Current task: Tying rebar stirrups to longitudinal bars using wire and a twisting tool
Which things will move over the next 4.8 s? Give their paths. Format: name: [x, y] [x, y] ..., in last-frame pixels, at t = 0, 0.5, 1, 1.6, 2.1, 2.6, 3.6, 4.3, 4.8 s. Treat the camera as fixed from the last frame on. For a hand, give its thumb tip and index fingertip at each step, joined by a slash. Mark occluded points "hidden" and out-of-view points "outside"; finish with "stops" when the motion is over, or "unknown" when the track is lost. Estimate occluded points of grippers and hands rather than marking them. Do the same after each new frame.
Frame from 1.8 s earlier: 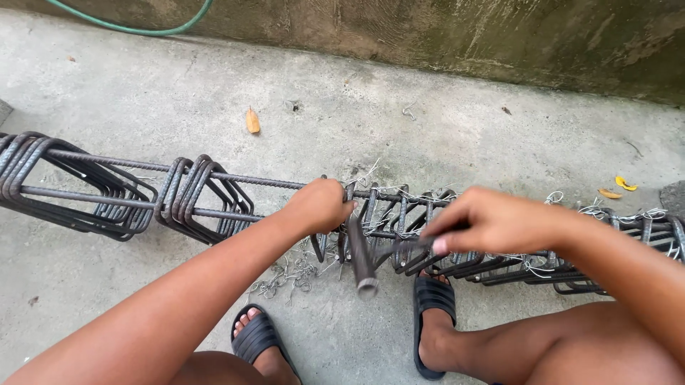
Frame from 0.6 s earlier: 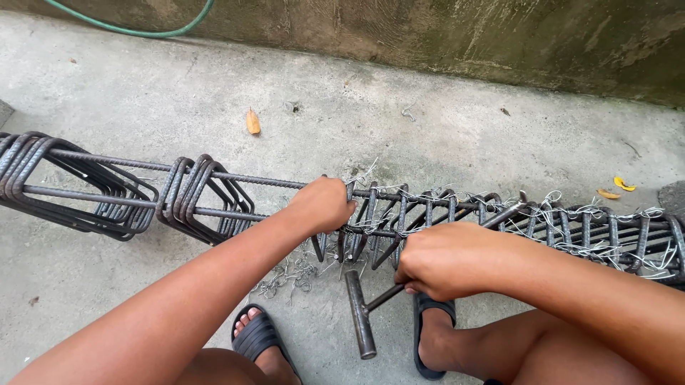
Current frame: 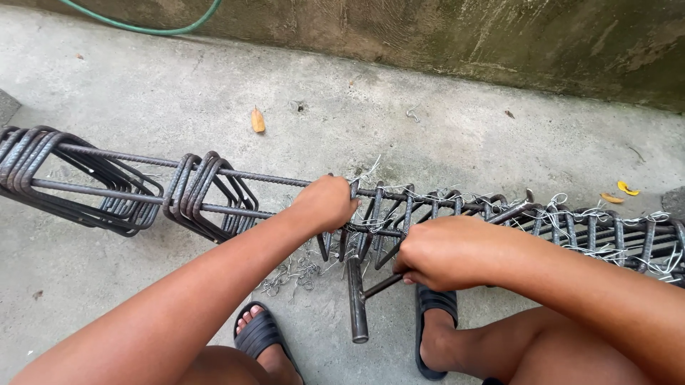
T-shaped steel pipe tool: [385, 283] [417, 283] [364, 291] [352, 269] [354, 271] [356, 269] [436, 285] [477, 297] [468, 281]
rectangular rebar stirrup: [324, 237] [328, 216] [329, 215] [333, 207] stops
left hand: [356, 207]/[338, 215] [329, 206]/[318, 215] [332, 211]/[321, 220] [334, 207]/[323, 218] [334, 209]/[322, 218] [336, 209]/[324, 217] [283, 254]/[260, 250] [308, 271]/[307, 268] [314, 269]/[312, 270]
right hand: [408, 279]/[422, 277] [445, 288]/[458, 279] [390, 287]/[398, 287] [375, 267]/[386, 268] [379, 266]/[389, 269] [383, 266]/[392, 266] [478, 301]/[448, 284] [519, 303]/[509, 292] [509, 290]/[497, 277]

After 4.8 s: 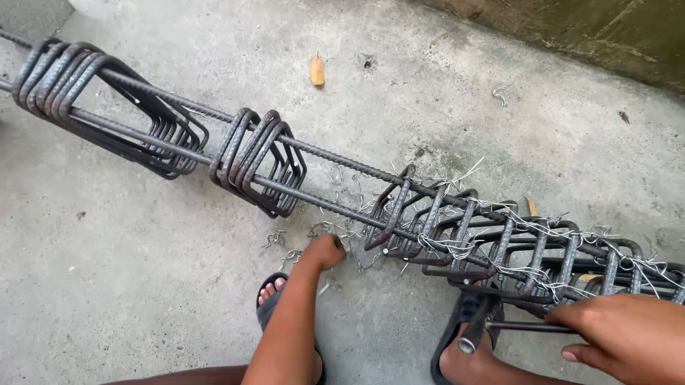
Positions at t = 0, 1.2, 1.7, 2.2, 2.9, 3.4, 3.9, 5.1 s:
T-shaped steel pipe tool: [521, 326] [506, 342] [515, 336] [512, 333] [518, 346] [501, 349] [499, 356] outside
left hand: [339, 254]/[337, 252] [340, 265]/[343, 261] [350, 257]/[344, 239] [363, 281]/[358, 275] [370, 285]/[372, 274] [367, 280]/[367, 279] [379, 276]/[375, 275] [353, 278]/[358, 269]
right hand: [575, 355]/[560, 332] [547, 374]/[549, 350] [552, 367]/[555, 347] [547, 363]/[561, 352] [550, 378]/[566, 363] [534, 380]/[545, 362] [526, 384]/[543, 366] outside

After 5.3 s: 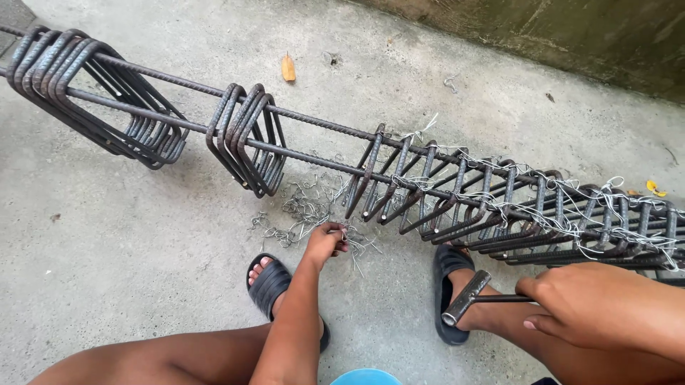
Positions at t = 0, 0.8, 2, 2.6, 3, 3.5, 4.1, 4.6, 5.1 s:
T-shaped steel pipe tool: [503, 298] [468, 271] [466, 268] [489, 263] [492, 257] [495, 266] outside [644, 62] [540, 142]
piece of silver tie wire: [342, 232] hidden hidden hidden hidden hidden [473, 227] [535, 145] [534, 182]
left hand: [342, 232]/[344, 229] [351, 238]/[351, 227] [324, 231]/[327, 238] [362, 266]/[364, 255] [326, 246]/[323, 234] [374, 257]/[373, 251] [458, 226]/[464, 227] [499, 175]/[508, 166] [537, 219]/[547, 162]
right hand: [538, 322]/[547, 307] [502, 289]/[513, 273] [501, 287]/[506, 269] [521, 279]/[534, 273] [525, 273]/[536, 267] [536, 290]/[544, 276] outside [617, 143]/[569, 150] [550, 184]/[535, 203]

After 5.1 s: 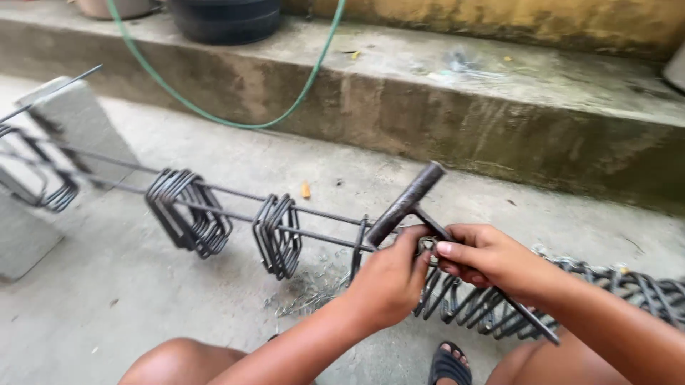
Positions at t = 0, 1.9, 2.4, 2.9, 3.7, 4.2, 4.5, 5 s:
T-shaped steel pipe tool: [433, 227] [463, 312] [428, 316] [472, 259] [446, 261] [419, 258] [459, 228] [427, 301]
piece of silver tie wire: [428, 245] hidden hidden hidden hidden hidden [405, 256] [397, 255]
left hand: [423, 258]/[424, 232] [417, 261]/[413, 272] unknown
right hand: [443, 248]/[442, 261] [465, 298]/[468, 303] [459, 288]/[452, 294] [456, 273]/[464, 281] [434, 252]/[442, 257] [419, 242]/[425, 243] [436, 221]/[443, 234] [421, 264]/[420, 258]

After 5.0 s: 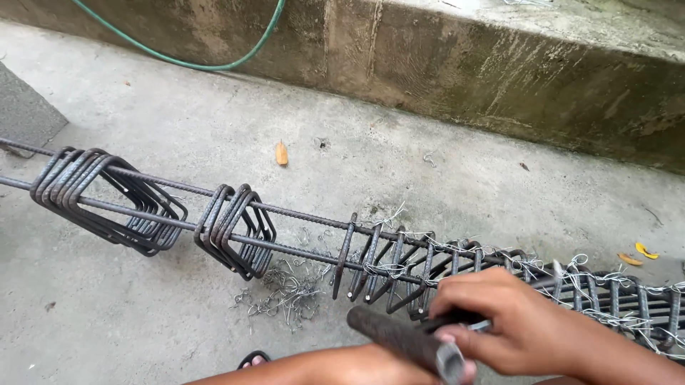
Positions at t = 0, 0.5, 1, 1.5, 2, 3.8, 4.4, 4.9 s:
T-shaped steel pipe tool: [433, 329] [436, 311] [475, 258] [459, 269] [483, 277] stops
piece of silver tie wire: [402, 298] [391, 295] [380, 293] [405, 307] [396, 340] hidden hidden [403, 361]
left hand: [460, 375]/[464, 384] [462, 365]/outside [361, 309]/[362, 346] [387, 321]/[378, 350] [384, 344]/[368, 366] unknown
right hand: [444, 338]/[443, 328] [457, 297]/[430, 305] [483, 266]/[491, 267] [466, 276]/[455, 267] [416, 357]/[431, 347] unknown

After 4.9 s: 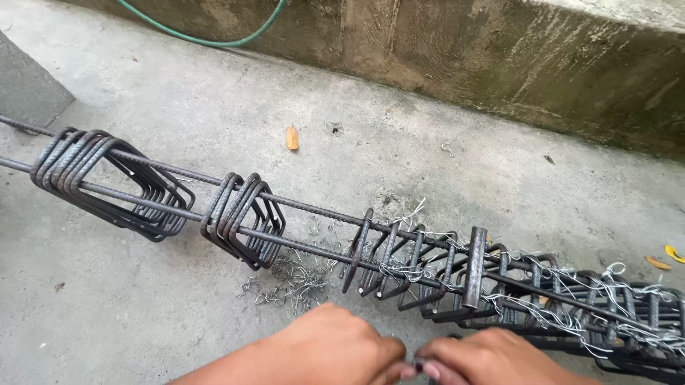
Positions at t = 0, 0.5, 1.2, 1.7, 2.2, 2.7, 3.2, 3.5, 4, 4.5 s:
piece of silver tie wire: [417, 366] [392, 268] [403, 241] [404, 251] [412, 264] [391, 240] [401, 229] [402, 237] [392, 235] [390, 231]
left hand: [404, 372]/[369, 371] [372, 248]/[394, 261] [406, 258]/[405, 254] [405, 271]/[400, 279] [406, 284]/[398, 285] [390, 287]/[379, 284] [387, 262]/[389, 233] [392, 266]/[402, 237] [396, 274]/[406, 269] [394, 240]/[395, 252]
right hand: [433, 374]/[434, 368] [474, 232]/[457, 236] [413, 283]/[410, 287] [418, 288]/[419, 289] [427, 287]/[425, 295] [448, 283]/[442, 292] [420, 277]/[411, 247] [424, 276]/[413, 254] [433, 269]/[417, 236] [426, 273]/[412, 248]

